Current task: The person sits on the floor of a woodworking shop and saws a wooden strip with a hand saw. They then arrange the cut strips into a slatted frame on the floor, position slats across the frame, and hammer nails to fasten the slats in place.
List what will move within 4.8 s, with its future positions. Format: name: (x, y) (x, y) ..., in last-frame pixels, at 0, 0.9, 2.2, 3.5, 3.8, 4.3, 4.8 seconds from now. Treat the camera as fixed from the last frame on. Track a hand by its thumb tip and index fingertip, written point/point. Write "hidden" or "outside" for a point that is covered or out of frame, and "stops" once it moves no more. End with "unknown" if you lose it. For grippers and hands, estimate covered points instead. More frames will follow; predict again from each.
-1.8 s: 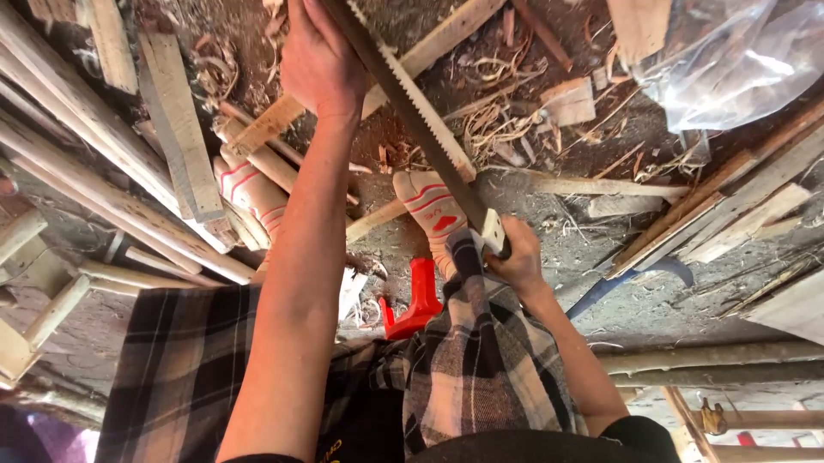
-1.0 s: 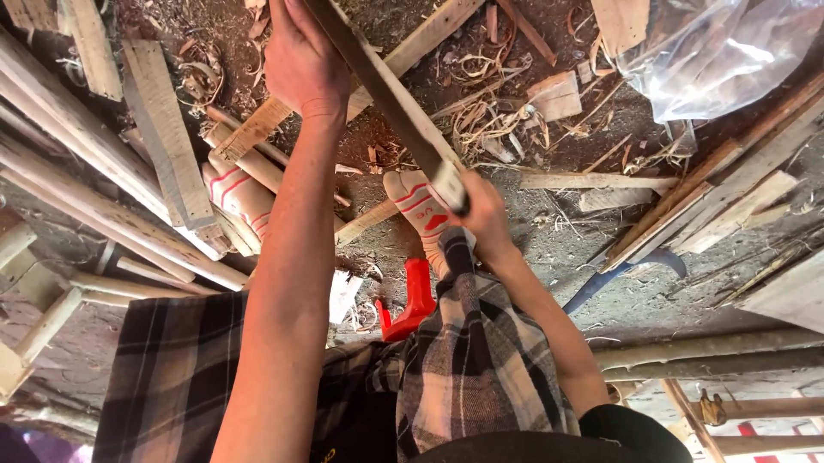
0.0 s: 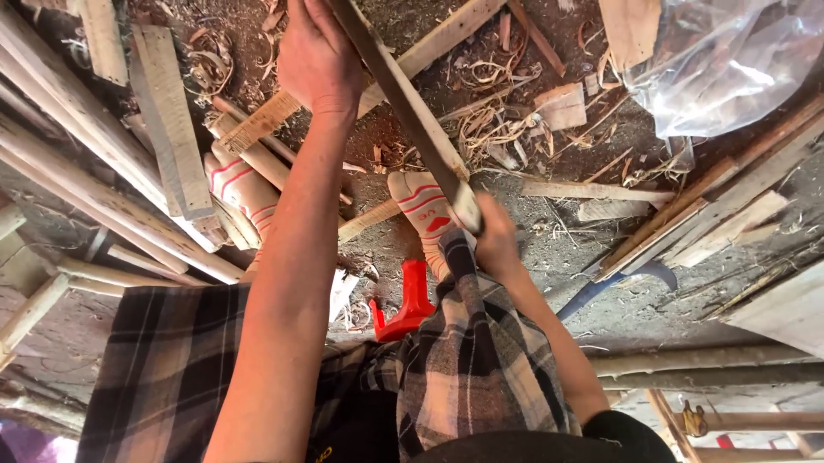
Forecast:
hand saw with black and white handle: (397, 100) (399, 103) (394, 76) (406, 85) (398, 83) (403, 77) (400, 83)
wooden frame of two poles and two slats: (350, 157) (347, 158) (345, 151) (330, 152) (329, 148) (324, 152) (329, 148)
left hand: outside outside/(329, 15) outside/(328, 33) (328, 8)/(346, 46) (347, 13)/(353, 43) (325, 3)/(349, 49) (334, 8)/(344, 40)
right hand: (456, 221)/(467, 196) (457, 220)/(465, 201) (453, 194)/(457, 168) (448, 194)/(451, 180) (427, 178)/(439, 173) (439, 173)/(443, 158) (430, 174)/(430, 155)

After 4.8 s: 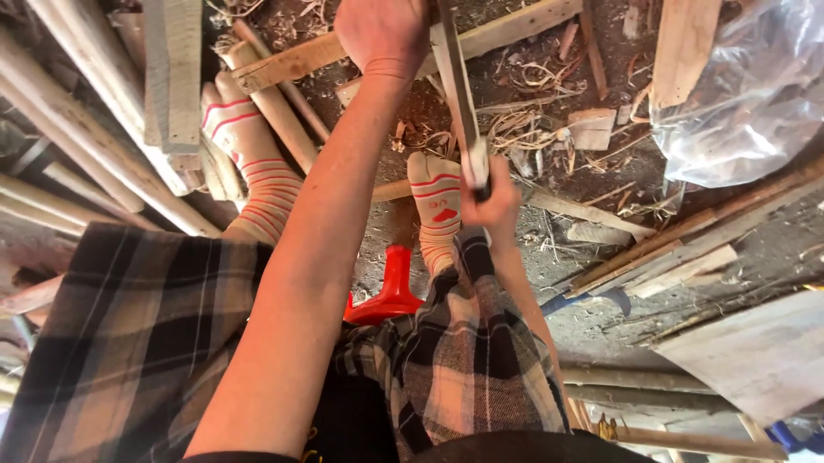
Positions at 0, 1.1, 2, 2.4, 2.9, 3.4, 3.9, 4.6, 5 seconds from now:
hand saw with black and white handle: (457, 69) (454, 107) (457, 100) (445, 77) (447, 74) (450, 69) (462, 74) (462, 79) (471, 106)
left hand: outside/(407, 8) outside/(399, 15) outside outside outside (407, 28)/outside (387, 13)/outside (392, 4)/(384, 5) (393, 4)/(388, 3)
right hand: (462, 170)/(470, 151) (468, 174)/(477, 165) (465, 192)/(474, 177) (460, 200)/(470, 187) (459, 174)/(469, 165) (465, 185)/(475, 173) (465, 191)/(476, 180) (470, 199)/(481, 194) (479, 222)/(491, 212)

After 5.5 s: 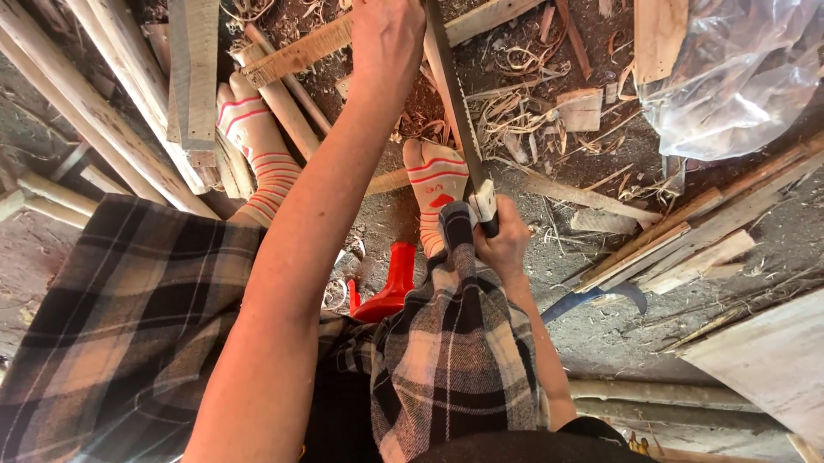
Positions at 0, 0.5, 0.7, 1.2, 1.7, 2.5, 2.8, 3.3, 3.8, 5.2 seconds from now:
hand saw with black and white handle: (453, 93) (453, 88) (446, 68) (520, 148) (733, 62) (727, 12) stops
wooden frame of two poles and two slats: (363, 113) (363, 112) (365, 118) (365, 124) (370, 111) (373, 114) (372, 114) (366, 112) (372, 97) (343, 106)
left hand: (390, 19)/(385, 9) (393, 20)/(381, 31) (381, 16)/(377, 13) (390, 13)/outside outside (431, 12)/outside (432, 7)/outside (318, 74)/(261, 38) (336, 143)/(289, 116) (389, 192)/(396, 155)
right hand: (480, 210)/(484, 202) (478, 210)/(480, 196) (463, 190)/(469, 177) (503, 202)/(507, 188) (636, 154)/(651, 158) (457, 5)/outside (501, 21)/(497, 19) (445, 107)/(460, 89) (499, 193)/(507, 185) (448, 44)/outside

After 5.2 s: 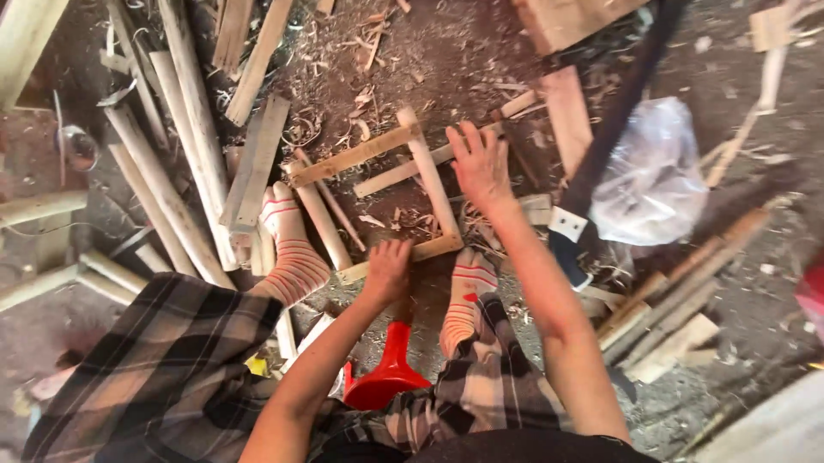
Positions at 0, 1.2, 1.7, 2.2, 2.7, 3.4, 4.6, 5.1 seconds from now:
wooden frame of two poles and two slats: (376, 202) (383, 194) (386, 197) (396, 181) (399, 179) (398, 172) stops
long thin wooden slat: (431, 158) (552, 92) (589, 108) stops
left hand: (405, 269)/(412, 240) (406, 263)/(415, 238) (341, 212)/(317, 198) (335, 185)/(321, 180) (326, 192)/(329, 197) (343, 188)/(325, 175) stops
right hand: (456, 165)/(448, 130) (535, 143)/(560, 135) (432, 199)/(453, 197) (441, 195)/(463, 196) (448, 188)/(464, 191) (443, 185)/(465, 190) (464, 147)/(485, 115) (456, 166)/(479, 145)

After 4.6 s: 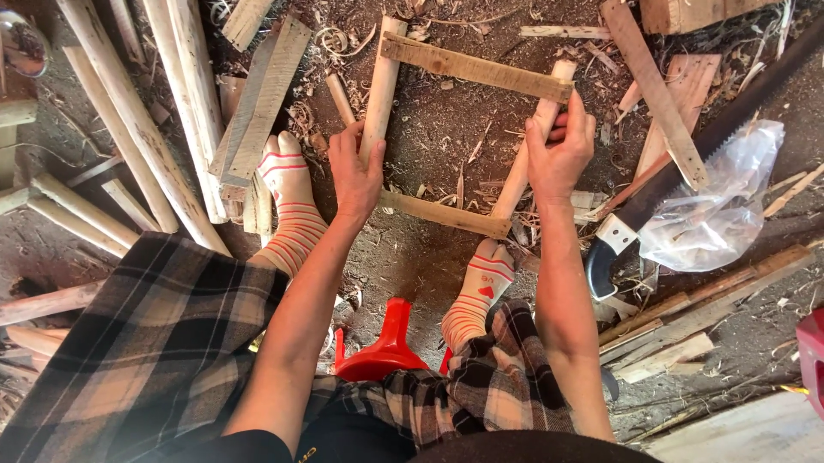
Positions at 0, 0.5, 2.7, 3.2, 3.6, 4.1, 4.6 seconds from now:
wooden frame of two poles and two slats: (458, 139) (460, 127) (446, 118) stops
claw hammer with dark handle: hidden hidden hidden hidden outside outside (564, 430)
left hand: (382, 140)/(365, 122) (386, 136)/(366, 120) (232, 290)/(237, 259) (356, 396)/(350, 335) (348, 382)/(349, 331) (274, 321)/(282, 277) (284, 347)/(280, 259)
right hand: (532, 120)/(574, 87) (521, 141)/(557, 123) (577, 383)/(585, 392) (554, 392)/(571, 395) (502, 390)/(521, 392) (543, 405)/(558, 402) (497, 353)/(494, 348)

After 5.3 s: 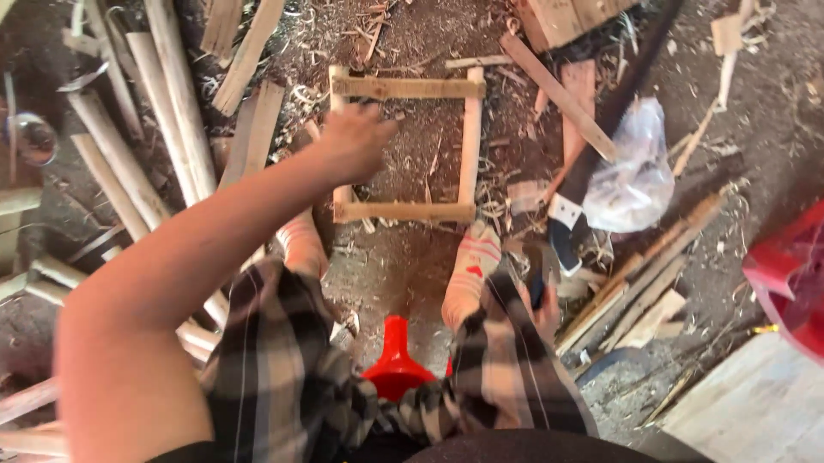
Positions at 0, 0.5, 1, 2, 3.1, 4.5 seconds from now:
claw hammer with dark handle: (534, 277) (500, 129) (482, 103) (459, 101) (482, 187) (478, 220)
left hand: (379, 162)/(382, 131) (447, 70)/(453, 24) (447, 75)/(440, 83) (443, 79)/(436, 86) (249, 109)/(261, 95) (208, 153)/(209, 136)
right hand: (512, 270)/(519, 272) (490, 137)/(503, 136) (479, 112)/(485, 120) (462, 113)/(470, 113) (480, 198)/(491, 193) (477, 240)/(492, 226)

